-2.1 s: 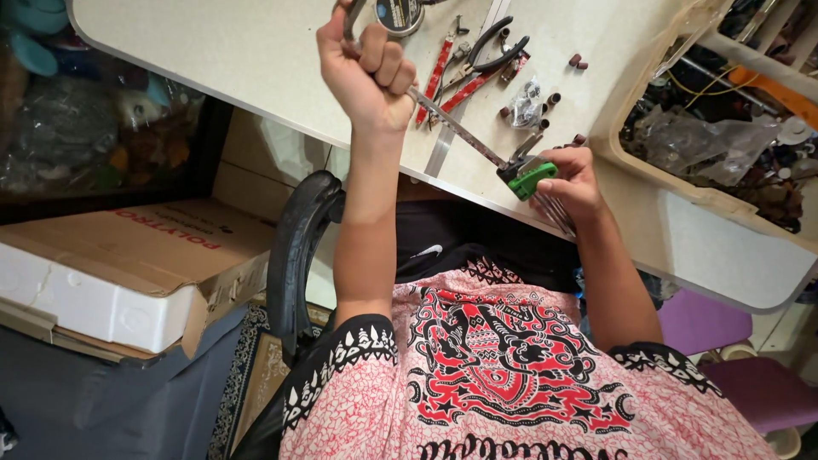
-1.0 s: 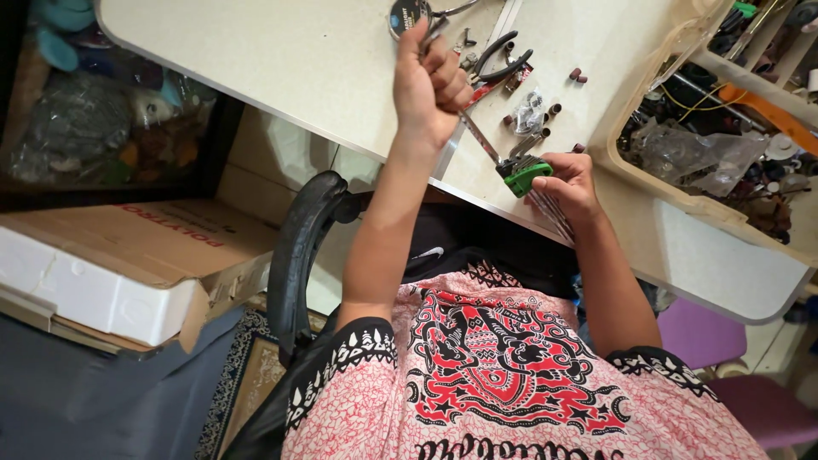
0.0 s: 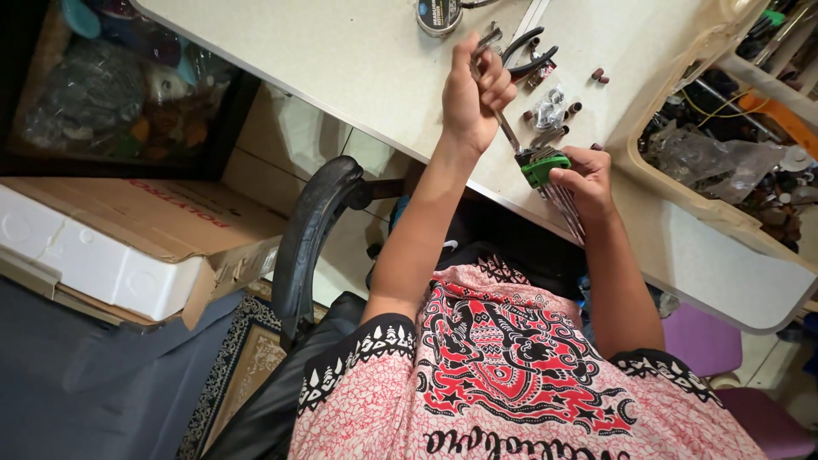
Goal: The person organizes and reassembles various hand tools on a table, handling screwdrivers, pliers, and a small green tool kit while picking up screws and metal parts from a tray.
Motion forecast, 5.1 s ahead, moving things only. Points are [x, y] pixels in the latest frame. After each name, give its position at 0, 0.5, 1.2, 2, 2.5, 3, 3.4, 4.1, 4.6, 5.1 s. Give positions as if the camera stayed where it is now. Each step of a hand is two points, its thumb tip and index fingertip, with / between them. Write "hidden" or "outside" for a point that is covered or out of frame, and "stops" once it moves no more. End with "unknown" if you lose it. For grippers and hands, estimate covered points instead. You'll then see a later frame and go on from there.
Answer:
large steel hex key: [493, 109] [490, 110] [491, 122] [506, 131] [517, 139] [512, 140] [516, 140] [527, 154] hidden hidden
left hand: [471, 34]/[481, 68] [479, 50]/[484, 39] [489, 67]/[493, 14] [503, 49]/[522, 28] [502, 56]/[532, 53] [517, 87]/[529, 83] [506, 95]/[503, 106] [530, 131]/[526, 137] [554, 139]/[549, 145] [545, 124]/[557, 120]

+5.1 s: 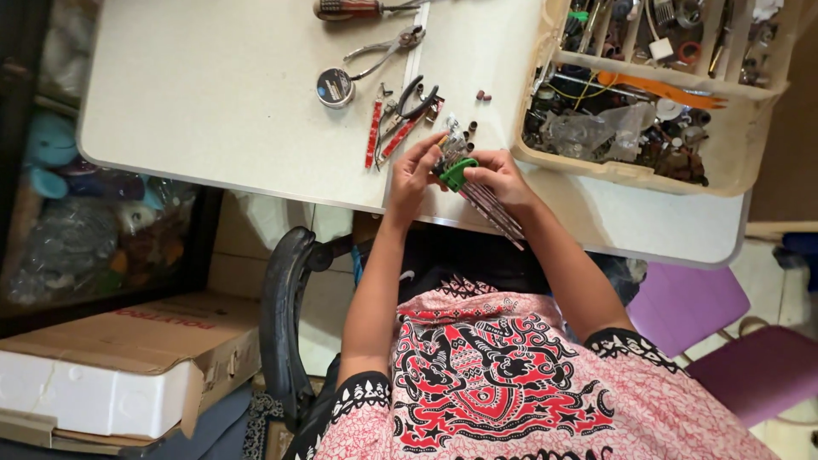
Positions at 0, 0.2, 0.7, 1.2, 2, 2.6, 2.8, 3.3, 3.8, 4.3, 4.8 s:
hex key set in green holder: [473, 189] [472, 190] [459, 195] [448, 199] [439, 197] [487, 183] [593, 134] [591, 102] [593, 87] [583, 97] [583, 97]
left hand: [437, 151]/[449, 143] [435, 155]/[445, 139] [437, 168]/[447, 168] [421, 166]/[437, 167] [404, 160]/[430, 166] [414, 171]/[445, 175] [413, 177]/[439, 181] [419, 184]/[439, 184] [428, 184]/[441, 181] [434, 182]/[447, 181] [434, 178]/[446, 175]
right hand: [468, 173]/[455, 174] [466, 173]/[453, 173] [456, 183]/[443, 172] [452, 201]/[443, 184] [459, 227]/[441, 186] [511, 212]/[507, 176] [611, 177]/[617, 144] [616, 141]/[618, 112] [616, 124]/[620, 91] [611, 152]/[624, 182] [603, 153]/[608, 186]

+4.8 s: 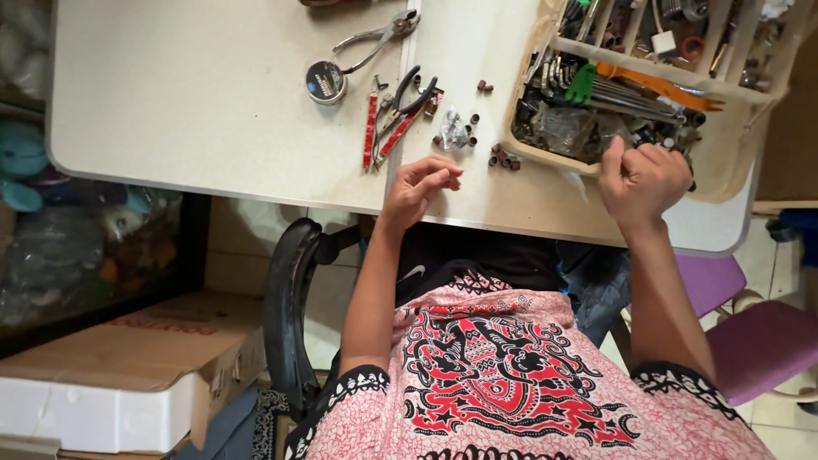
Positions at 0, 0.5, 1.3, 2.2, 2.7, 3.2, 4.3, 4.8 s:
small reddish sanding band: hidden hidden [506, 161] [646, 17] [630, 36] hidden hidden hidden
left hand: [442, 175]/[454, 172] [445, 153]/[431, 118] [421, 158]/[431, 141] [466, 159]/[474, 155] [459, 150]/[470, 145] [462, 153]/[471, 149] [465, 155]/[473, 152] [469, 158]/[477, 156]
right hand: [619, 144]/[623, 179] [558, 186]/[579, 175] [515, 175]/[518, 165] [659, 22]/[657, 20] [645, 52]/[640, 43] [635, 72]/[629, 59] [615, 73]/[614, 70] [613, 78]/[614, 71]

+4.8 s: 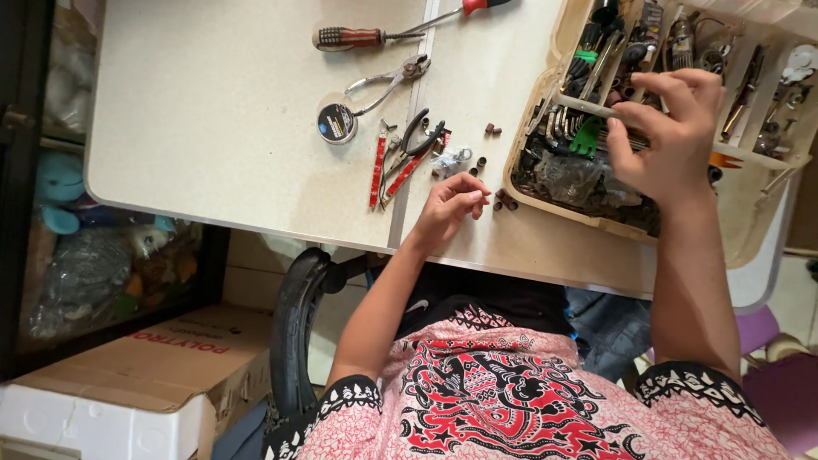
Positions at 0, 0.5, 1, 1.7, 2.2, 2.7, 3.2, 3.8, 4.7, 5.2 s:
small reddish sanding band: [433, 170] [433, 170] [432, 180] [543, 150] [552, 141] [643, 64] hidden hidden hidden hidden
left hand: [475, 195]/[483, 193] [435, 188]/[423, 173] [433, 187]/[427, 182] [539, 158]/[534, 149] [544, 154]/[543, 137] [518, 172]/[515, 175] [523, 174]/[517, 177] [530, 167]/[521, 174] [504, 211]/[489, 189] [524, 211]/[496, 177]
right hand: [620, 124]/[621, 118] [620, 130]/[617, 117] [616, 129]/[619, 116] [592, 136]/[602, 108] [565, 147]/[562, 139] [640, 90]/[647, 71] [635, 98]/[644, 95] [625, 112]/[637, 122] [626, 109]/[645, 121] [637, 108]/[631, 113]

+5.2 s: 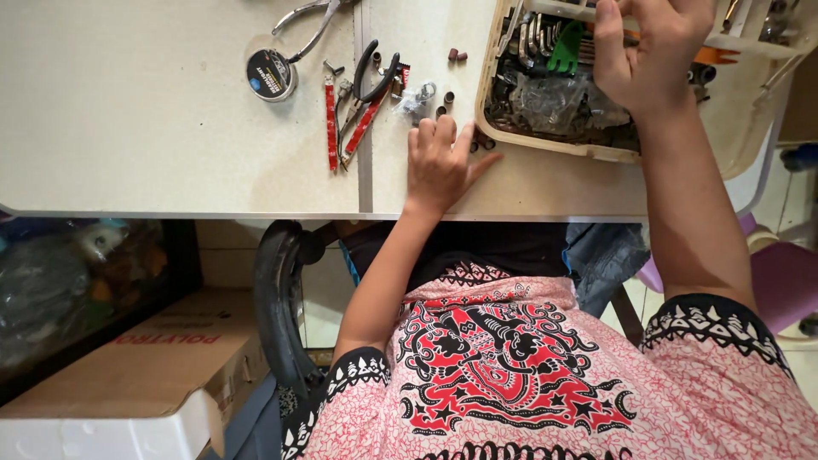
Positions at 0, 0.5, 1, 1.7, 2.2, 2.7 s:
small dark brown sanding band: hidden hidden hidden [449, 158] [458, 145] [572, 67]
left hand: [501, 157]/[466, 122] [472, 153]/[463, 128] [470, 154]/[463, 130] [460, 159]/[444, 117] [455, 153]/[448, 144] [557, 80]/[561, 61]
right hand: [621, 14]/[614, 23] [622, 19]/[623, 33] [620, 23]/[629, 37] [616, 26]/[627, 38] [618, 26]/[628, 36] [587, 62]/[596, 41]

